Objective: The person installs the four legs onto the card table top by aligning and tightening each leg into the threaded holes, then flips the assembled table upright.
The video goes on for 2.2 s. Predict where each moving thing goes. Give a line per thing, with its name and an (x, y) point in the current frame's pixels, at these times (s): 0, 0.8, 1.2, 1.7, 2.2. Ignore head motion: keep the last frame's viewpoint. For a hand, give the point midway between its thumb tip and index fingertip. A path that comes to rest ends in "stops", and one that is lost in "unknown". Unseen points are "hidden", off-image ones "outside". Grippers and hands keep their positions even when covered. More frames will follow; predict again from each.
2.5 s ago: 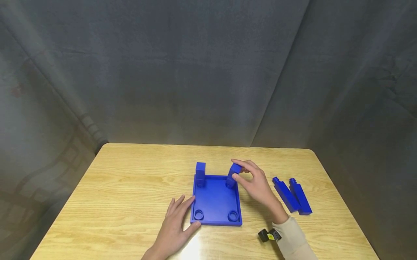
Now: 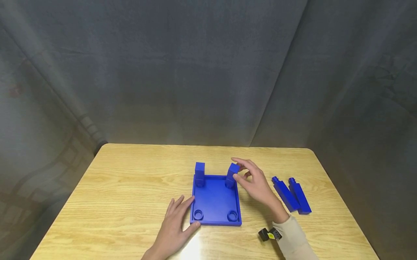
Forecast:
right hand: (236, 169) (237, 171) (237, 171) (236, 171) (246, 172)

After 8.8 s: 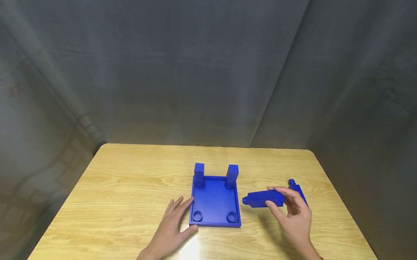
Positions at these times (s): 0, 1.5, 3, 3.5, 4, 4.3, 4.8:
blue table leg: (264, 199) (210, 201) (201, 207) stops
right hand: (275, 197) (213, 197) (205, 202) (203, 206) (199, 206) (202, 206) (202, 208)

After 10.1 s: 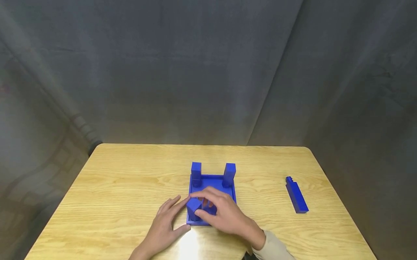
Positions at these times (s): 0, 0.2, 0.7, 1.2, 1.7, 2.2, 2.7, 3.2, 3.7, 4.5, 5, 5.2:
right hand: (194, 207) (195, 207) (196, 209) (197, 207) (224, 197) (259, 200) (284, 197) (298, 196) (305, 198) (308, 201) (316, 200) (315, 198)

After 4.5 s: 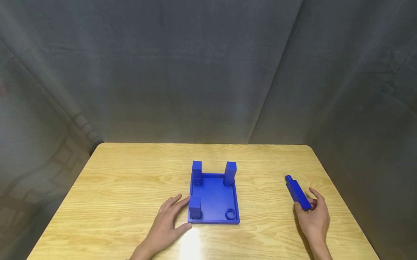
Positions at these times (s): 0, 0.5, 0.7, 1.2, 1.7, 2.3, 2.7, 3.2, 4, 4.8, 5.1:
blue table leg: (298, 194) (302, 194) (301, 193) (293, 192) (274, 193) (249, 199) (237, 203) (233, 207) stops
right hand: (309, 199) (317, 198) (316, 197) (309, 194) (288, 193) (256, 197) (244, 200) (234, 205) (238, 204) stops

